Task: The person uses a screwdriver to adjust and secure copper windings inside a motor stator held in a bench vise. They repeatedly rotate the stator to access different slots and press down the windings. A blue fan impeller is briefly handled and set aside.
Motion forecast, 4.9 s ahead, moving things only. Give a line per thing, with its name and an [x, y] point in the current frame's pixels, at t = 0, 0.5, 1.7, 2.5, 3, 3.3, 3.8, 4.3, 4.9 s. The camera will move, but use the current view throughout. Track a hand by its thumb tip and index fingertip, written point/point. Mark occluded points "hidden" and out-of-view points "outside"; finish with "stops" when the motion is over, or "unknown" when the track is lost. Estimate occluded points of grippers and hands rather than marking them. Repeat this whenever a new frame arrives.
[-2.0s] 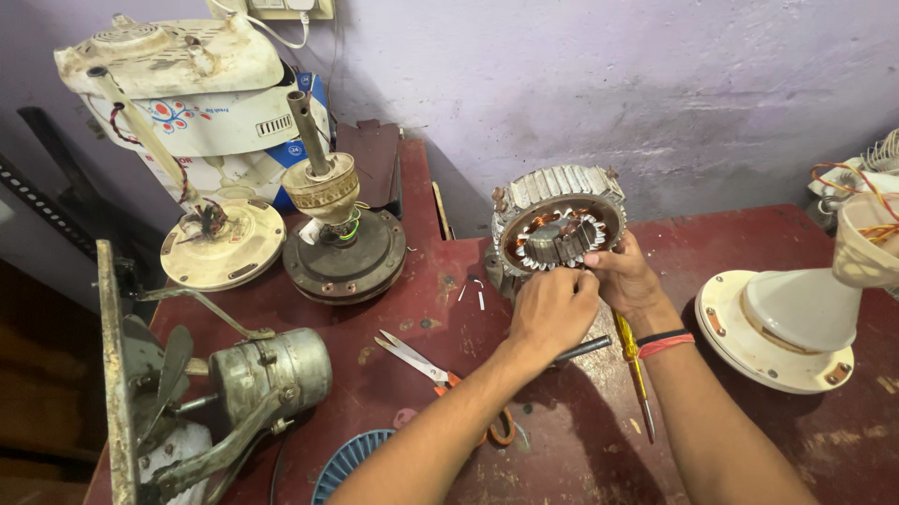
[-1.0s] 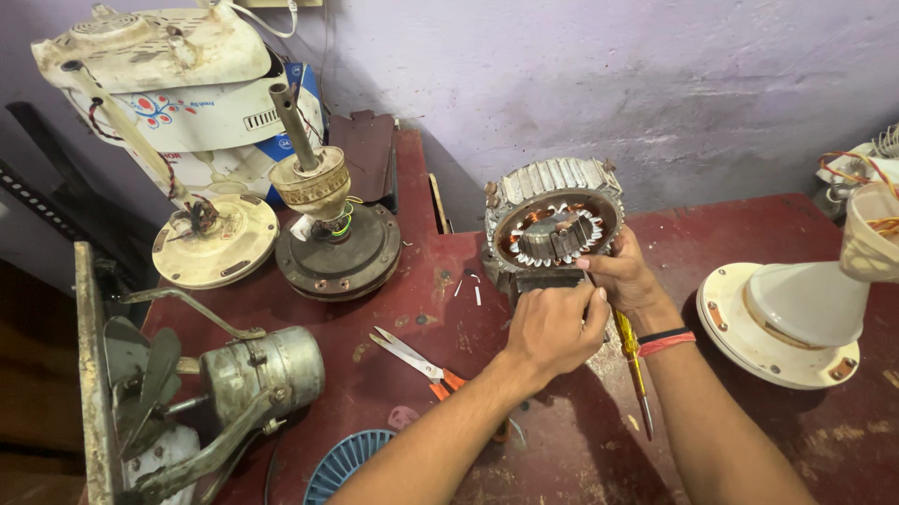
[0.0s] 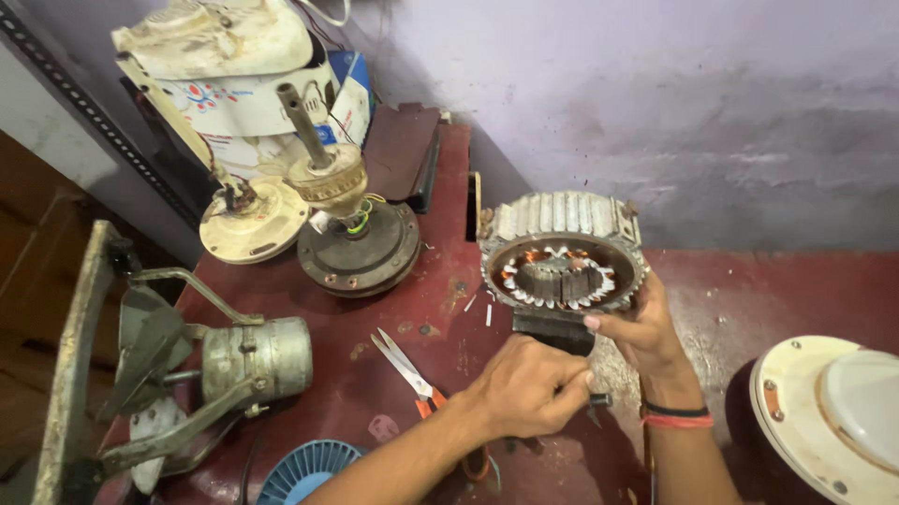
left hand: [587, 381]/[564, 394] [583, 392]/[552, 400] [536, 354]/[551, 329] [537, 368]/[559, 331] [542, 378]/[579, 336] [535, 381]/[550, 333] [538, 391]/[562, 332] [544, 388]/[577, 341] [509, 378]/[526, 327]
right hand: [589, 319]/[596, 250] [572, 315]/[597, 243] [598, 324]/[645, 281] [585, 341]/[591, 343] [572, 423]/[585, 411] [593, 408]/[601, 407] [626, 400]/[630, 420] [600, 429]/[607, 426] [558, 321]/[572, 308]

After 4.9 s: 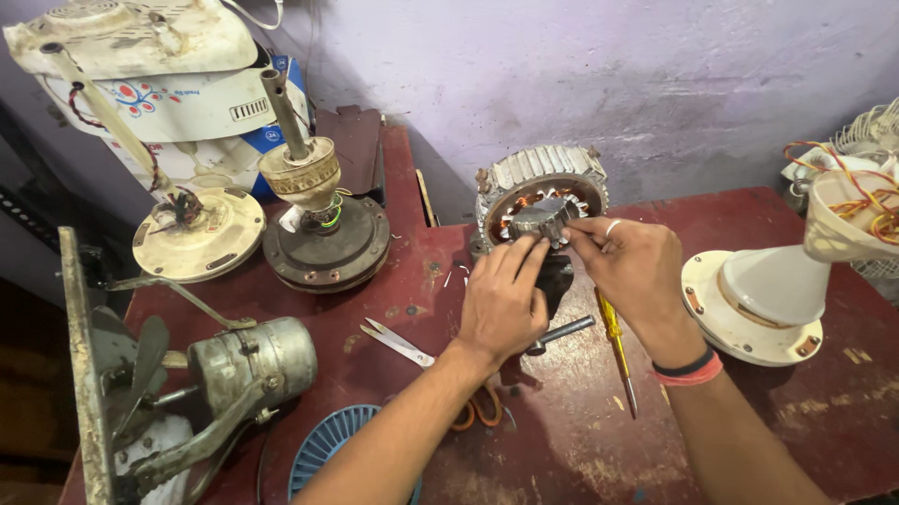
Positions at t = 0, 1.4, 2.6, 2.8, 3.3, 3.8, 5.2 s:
left hand: [531, 290]/[541, 241] [541, 290]/[541, 231] [550, 257]/[539, 227] [552, 256]/[539, 225] [546, 252]/[533, 224] [544, 254]/[543, 221] [532, 272]/[540, 219]
right hand: [566, 229]/[574, 218] [581, 246]/[588, 248] [559, 268]/[564, 247] [565, 265]/[568, 246] [582, 240]/[583, 239] [575, 226]/[579, 219] [552, 253]/[561, 245]

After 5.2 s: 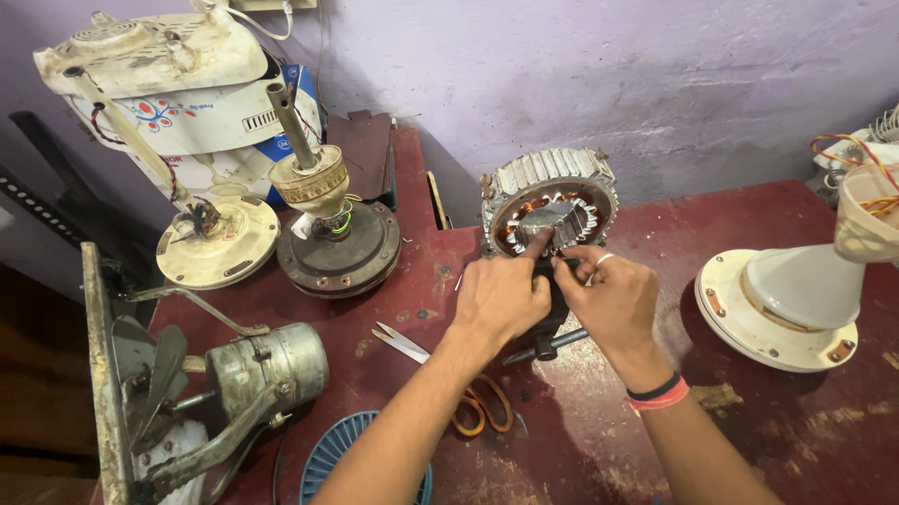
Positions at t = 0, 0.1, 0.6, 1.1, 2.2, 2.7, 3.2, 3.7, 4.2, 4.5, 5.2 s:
left hand: [538, 280]/[547, 225] [540, 282]/[544, 224] [557, 255]/[545, 228] [553, 268]/[551, 233] [589, 292]/[596, 304] [585, 290]/[590, 312] [586, 296]/[589, 318] [583, 303]/[582, 330] [589, 315]/[580, 330] [590, 323]/[577, 340] [593, 336]/[583, 348]
right hand: [560, 261]/[569, 252] [564, 256]/[575, 249] [582, 251]/[585, 252] [573, 237]/[582, 247] [603, 219]/[629, 198] [594, 220]/[576, 182] [592, 217]/[567, 196] [571, 241]/[567, 195] [572, 245]/[568, 198] stops

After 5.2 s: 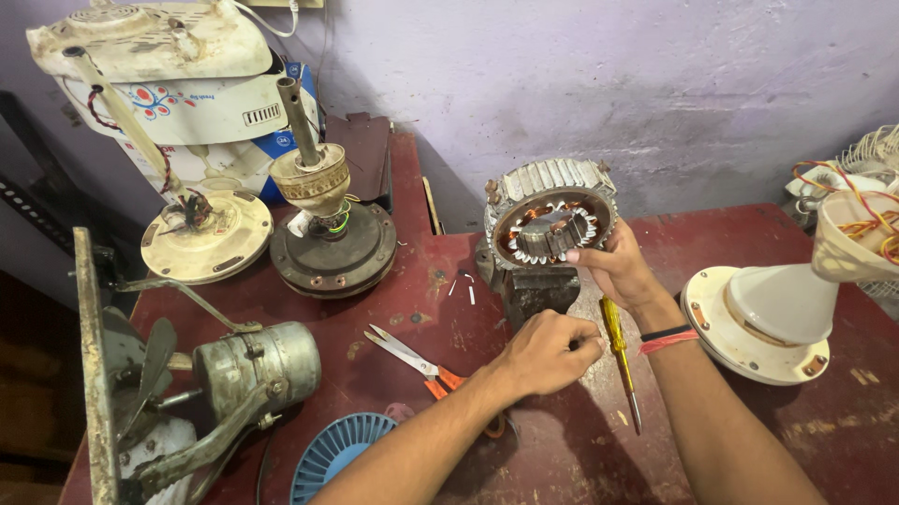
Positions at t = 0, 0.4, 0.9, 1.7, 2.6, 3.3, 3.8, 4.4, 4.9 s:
left hand: [595, 344]/[583, 355] [581, 313]/[579, 304] [554, 296]/[556, 264] [553, 299]/[559, 267] [549, 296]/[556, 262] [547, 294]/[558, 261] [548, 295]/[559, 262] [559, 304]/[577, 263] [560, 308]/[584, 259]
right hand: [570, 257]/[568, 211] [573, 258]/[570, 216] [575, 259]/[572, 213] [574, 264]/[566, 220] [563, 269]/[560, 223] [578, 255]/[574, 210] [583, 262]/[576, 214] [588, 305]/[592, 298] [597, 330]/[592, 327]

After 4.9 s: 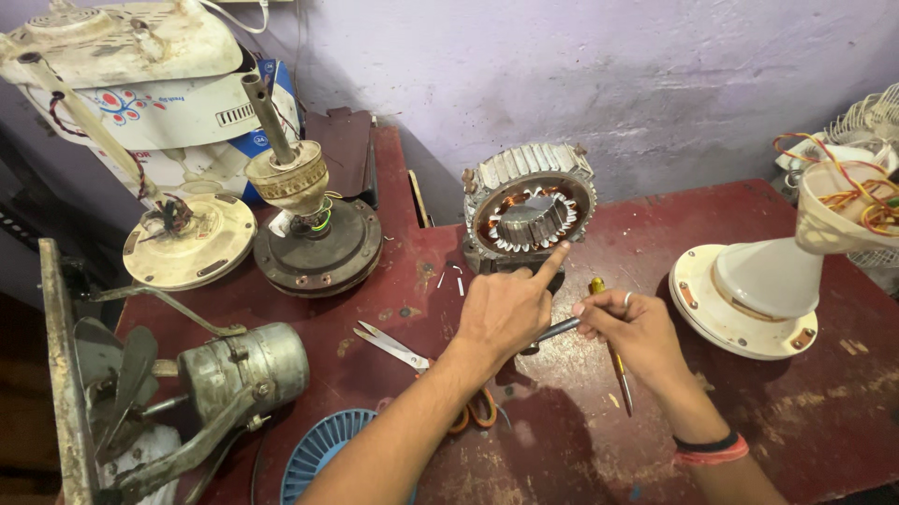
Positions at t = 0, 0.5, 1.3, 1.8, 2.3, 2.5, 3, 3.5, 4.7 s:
blue plastic spool of copper wire: [326, 447] [326, 447] [326, 447] [391, 449] [395, 353] [387, 344] [377, 360] [450, 455] [234, 334]
left hand: [542, 291]/[563, 240] [541, 290]/[562, 241] [423, 412]/[425, 317] outside/[355, 372] [357, 373]/[338, 320] [310, 360]/[358, 336] [299, 359]/[410, 320] [348, 429]/[398, 374] [134, 382]/[182, 290]
right hand: [582, 311]/[577, 309] [585, 345]/[584, 345] [537, 414]/[544, 401] [435, 503]/[420, 403] [460, 409]/[463, 347] [462, 392]/[490, 310] [477, 433]/[465, 283] [451, 430]/[442, 424] [766, 284]/[770, 292]

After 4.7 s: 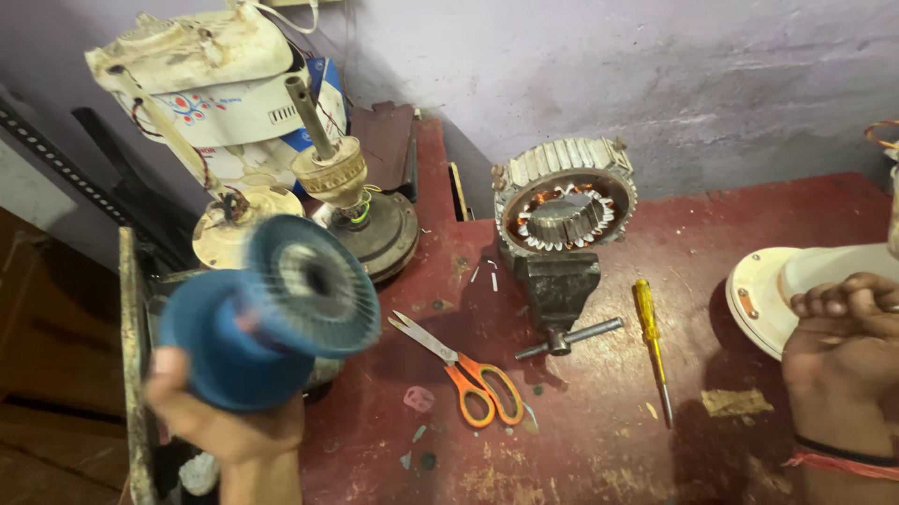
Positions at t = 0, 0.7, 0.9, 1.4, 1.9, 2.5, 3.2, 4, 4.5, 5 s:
blue plastic spool of copper wire: [270, 316] [393, 255] [420, 281] [380, 327] [340, 386] [381, 429] [359, 400] stops
left hand: [175, 352]/[225, 274] [283, 318]/[350, 247] [289, 331]/[369, 263] [277, 353]/[328, 269] [280, 411]/[294, 295] [424, 450]/[356, 352] [572, 305]/[592, 257] [576, 286]/[597, 237] [556, 279]/[565, 227] [550, 283]/[566, 228]
right hand: [844, 300]/[848, 309] [483, 378]/[500, 249] [463, 355]/[461, 285] [695, 287]/[714, 316] outside/[898, 287] [673, 328]/[677, 310] [605, 260]/[617, 259] [609, 290]/[614, 278] [589, 230]/[596, 218] [578, 228]/[578, 215]

